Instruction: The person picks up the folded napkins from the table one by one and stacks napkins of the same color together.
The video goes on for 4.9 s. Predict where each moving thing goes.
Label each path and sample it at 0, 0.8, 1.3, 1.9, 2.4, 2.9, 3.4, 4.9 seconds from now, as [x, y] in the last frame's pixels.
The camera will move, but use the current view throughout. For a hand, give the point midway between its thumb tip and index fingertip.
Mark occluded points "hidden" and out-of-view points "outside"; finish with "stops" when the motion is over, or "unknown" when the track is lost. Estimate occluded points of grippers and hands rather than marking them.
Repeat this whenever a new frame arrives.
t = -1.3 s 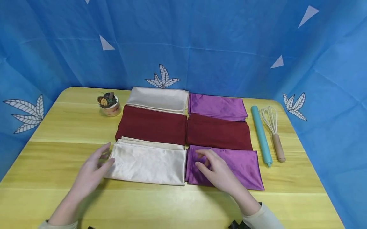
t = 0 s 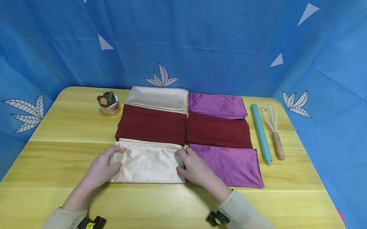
cream satin folded napkin: [149, 162] [146, 145] [157, 116] [161, 101] [161, 97] [160, 98] [156, 97] [156, 97]
left hand: [125, 156] [122, 136] [134, 108] [137, 90] [139, 84] [141, 84] [165, 102] [191, 163]
right hand: [178, 160] [179, 147] [187, 113] [185, 97] [184, 93] [180, 94] [184, 103] [252, 162]

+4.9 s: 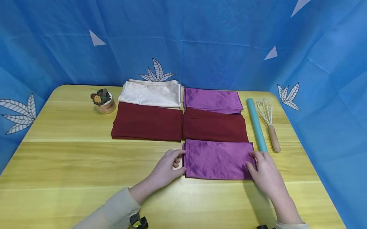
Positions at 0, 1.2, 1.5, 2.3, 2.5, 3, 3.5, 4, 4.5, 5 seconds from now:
purple satin folded napkin: [218, 160] [216, 163] [214, 163] [215, 129] [215, 116] [214, 98] [213, 96] [213, 98] stops
left hand: [188, 160] [190, 164] [189, 165] [189, 130] [189, 117] [190, 98] [192, 95] [192, 96] [194, 102] [194, 118]
right hand: [248, 156] [240, 163] [240, 161] [242, 130] [241, 117] [238, 100] [235, 97] [236, 96] [234, 102] [238, 115]

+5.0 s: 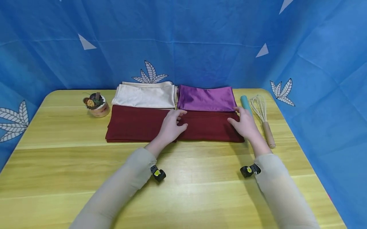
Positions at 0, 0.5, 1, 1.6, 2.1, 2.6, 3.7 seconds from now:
dark red folded napkin: [209, 126] [209, 126] [216, 129] [221, 132] [225, 132] [225, 134] [203, 128]
left hand: [188, 118] [188, 123] [188, 123] [190, 121] [192, 124] [195, 126] [171, 116]
right hand: [233, 113] [236, 122] [240, 127] [246, 132] [246, 133] [246, 133] [229, 124]

